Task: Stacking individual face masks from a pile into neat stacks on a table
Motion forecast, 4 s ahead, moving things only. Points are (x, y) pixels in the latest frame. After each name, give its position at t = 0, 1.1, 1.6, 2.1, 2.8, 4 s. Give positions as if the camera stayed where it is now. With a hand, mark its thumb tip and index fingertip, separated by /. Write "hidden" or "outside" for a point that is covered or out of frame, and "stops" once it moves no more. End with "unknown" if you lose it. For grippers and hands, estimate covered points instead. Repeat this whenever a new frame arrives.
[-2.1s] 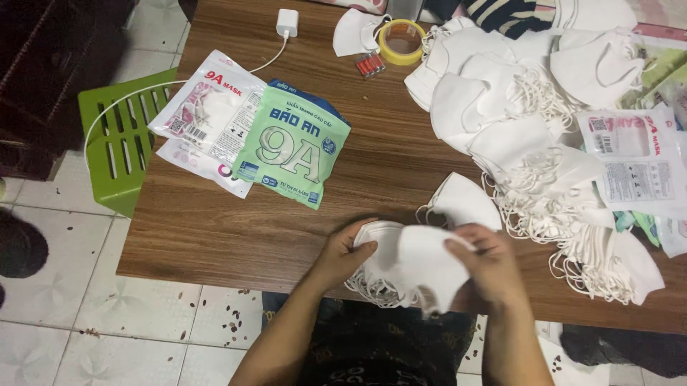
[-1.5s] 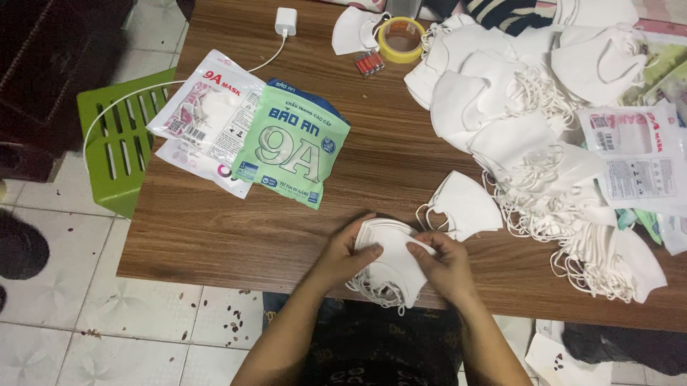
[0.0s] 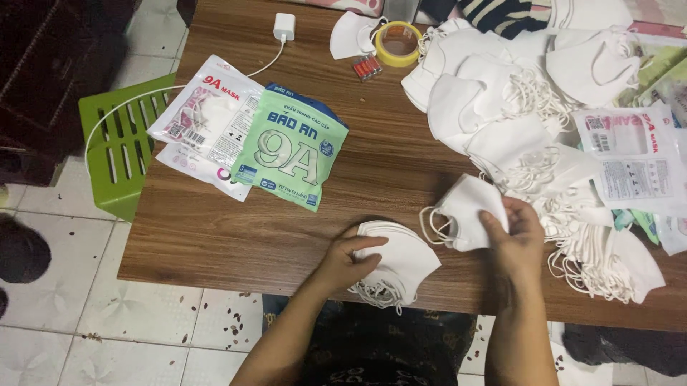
white face mask: (469, 212) (408, 257) (399, 267) (395, 265) hidden hidden
left hand: (375, 255)/(385, 237) (374, 239)/(371, 255) (374, 234)/(374, 251) (379, 240)/(385, 242) (374, 242)/(382, 240) (375, 243)/(383, 242)
right hand: (480, 212)/(497, 200) (421, 246)/(429, 236) (405, 256)/(411, 258) (398, 252)/(404, 252) (524, 154)/(567, 130) (473, 213)/(476, 184)

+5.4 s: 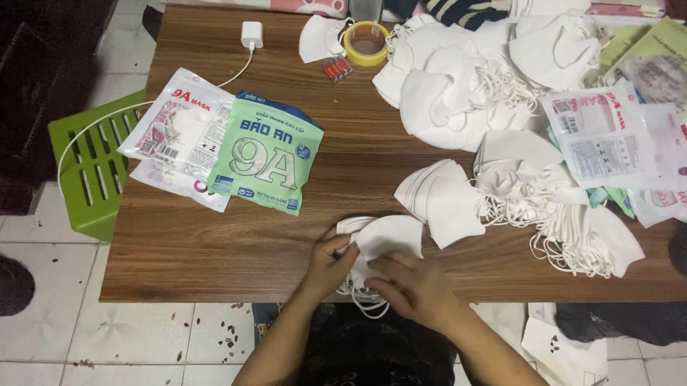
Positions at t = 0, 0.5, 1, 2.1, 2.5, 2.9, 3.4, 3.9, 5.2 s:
stack of white face masks: (370, 252) (370, 261) (372, 262) (380, 260) (371, 262) (372, 266) (368, 262) (373, 262) (373, 259)
white face mask: (389, 242) (387, 258) (380, 268) hidden hidden hidden hidden hidden hidden
white face mask: hidden hidden hidden (448, 212) (380, 248) (377, 252) (400, 264) (381, 265) hidden
left hand: (356, 242)/(361, 251) (357, 242)/(364, 241) (351, 238)/(361, 246) (357, 243)/(365, 241) (357, 241)/(363, 237) (362, 244)/(368, 236) (355, 241)/(362, 239) (350, 230)/(361, 250) (357, 239)/(363, 236)
right hand: (368, 284)/(371, 264) (388, 232)/(386, 224) (376, 242)/(376, 234) (441, 205)/(454, 180) (385, 269)/(386, 246) (367, 243)/(361, 213) (393, 241)/(391, 230) (374, 242)/(375, 235) (407, 242)/(406, 228)

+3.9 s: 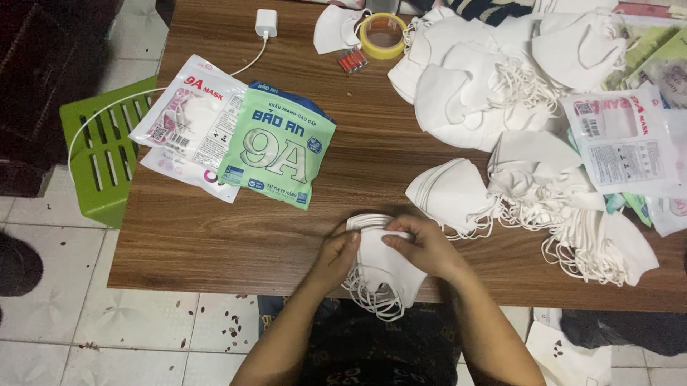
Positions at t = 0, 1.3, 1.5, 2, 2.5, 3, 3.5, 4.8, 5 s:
stack of white face masks: (383, 261) (383, 258) (384, 253) (379, 256) (381, 258) (381, 259) (388, 260) (481, 181) (480, 175)
small bunch of white face masks: (449, 195) (449, 195) (449, 195) (449, 195) (449, 195) (449, 195) (449, 192) (418, 260) (411, 258)
white face mask: hidden (397, 258) (405, 242) (404, 241) (403, 245) (405, 246) hidden hidden hidden
left hand: (361, 227)/(372, 247) (367, 236)/(373, 233) (365, 239)/(359, 209) (361, 236)/(358, 221) (359, 236)/(360, 235) (362, 236)/(363, 236) (359, 235)/(360, 234) (444, 163)/(447, 166) (443, 154)/(447, 157)
right hand: (385, 240)/(386, 233) (420, 241)/(419, 227) (380, 262)/(374, 237) (367, 240)/(367, 223) (375, 234)/(374, 231) (381, 237)/(375, 227) (438, 207)/(442, 194) (416, 257)/(432, 224) (409, 251)/(426, 218)

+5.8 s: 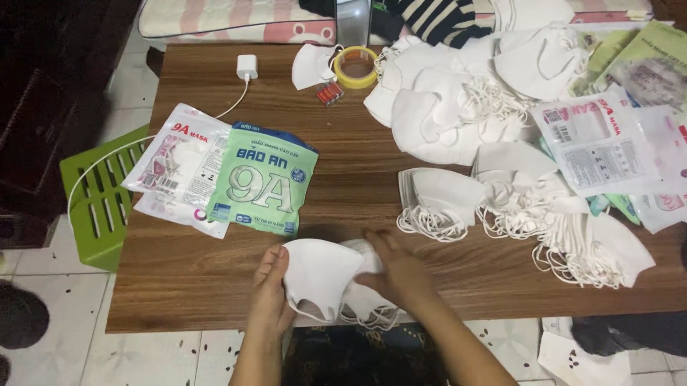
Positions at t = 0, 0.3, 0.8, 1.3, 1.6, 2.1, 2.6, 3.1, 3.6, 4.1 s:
stack of white face masks: (438, 199) (438, 199) (460, 156) (457, 165) stops
small bunch of white face masks: (368, 284) (376, 282) (376, 282) (369, 285) (386, 270) (415, 241) (398, 238) stops
white face mask stack: (320, 274) (322, 278) (327, 281) (315, 278) (324, 279) (365, 270) (368, 272) (369, 273) (357, 276) (375, 285)
white face mask: hidden hidden hidden hidden hidden hidden hidden (432, 242) (389, 288) (381, 285)
left hand: (283, 251)/(285, 251) (289, 255)/(288, 257) (293, 259)/(296, 261) (285, 259)/(286, 252) (292, 258)/(297, 251) (336, 252)/(345, 243) (338, 256)/(347, 244) (340, 256)/(348, 246) (342, 259)/(352, 250) (343, 260)/(354, 250)
right hand: (357, 279)/(365, 231) (429, 226)/(435, 206) (446, 180)/(447, 172) (365, 280)/(373, 236) (392, 263)/(400, 237) (446, 233)/(455, 227) (425, 244)/(428, 219) (430, 245)/(440, 233) (398, 266)/(402, 255) (385, 263)/(389, 253)

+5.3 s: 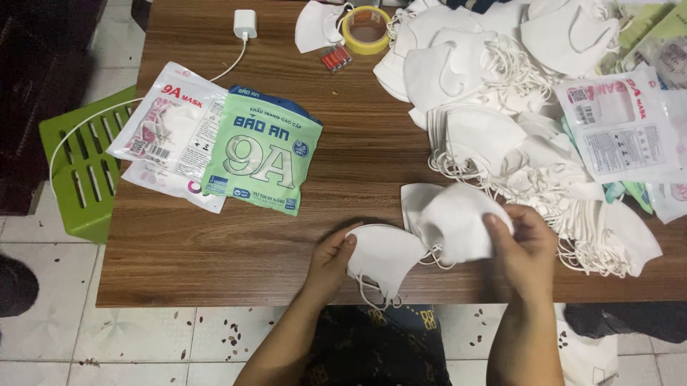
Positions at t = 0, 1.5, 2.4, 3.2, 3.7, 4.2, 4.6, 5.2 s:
white face mask: hidden (439, 225) (386, 263) hidden hidden hidden hidden hidden
white face mask: hidden hidden hidden (437, 221) (448, 219) (391, 259) (386, 259) hidden
right hand: (482, 219)/(492, 212) (442, 224)/(447, 198) (397, 241)/(397, 233) (440, 221)/(456, 200) (471, 213)/(481, 212) (399, 247)/(403, 242) (393, 244)/(396, 241) (442, 216)/(460, 194)

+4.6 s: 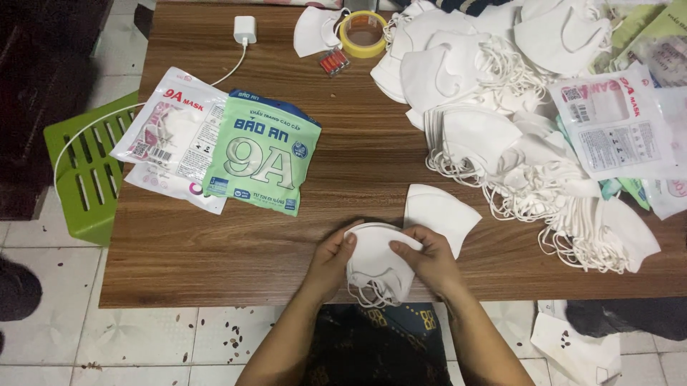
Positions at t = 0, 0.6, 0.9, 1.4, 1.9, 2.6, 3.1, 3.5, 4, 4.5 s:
white face mask: (442, 213) (431, 215) (430, 217) (466, 215) (386, 260) (382, 260) (415, 250) (383, 258) hidden hidden
bunch of white face masks: (612, 236) (612, 236) (612, 236) (612, 236) (612, 236) (612, 236) (612, 236) (612, 236) (612, 236) (626, 226)
left hand: (352, 234)/(362, 221) (358, 239)/(363, 224) (358, 238)/(362, 224) (357, 238)/(361, 224) (352, 234)/(361, 223) (355, 236)/(364, 226) (354, 231)/(361, 221) (348, 233)/(360, 222) (365, 248)/(358, 220) (365, 249)/(374, 239)
right hand: (391, 244)/(395, 241) (440, 216)/(457, 193) (439, 217)/(452, 207) (484, 211)/(493, 206) (390, 249)/(391, 230) (388, 252)/(392, 231) (444, 238)/(448, 227) (404, 241)/(405, 230) (555, 220)/(571, 214) (617, 249)/(654, 226)

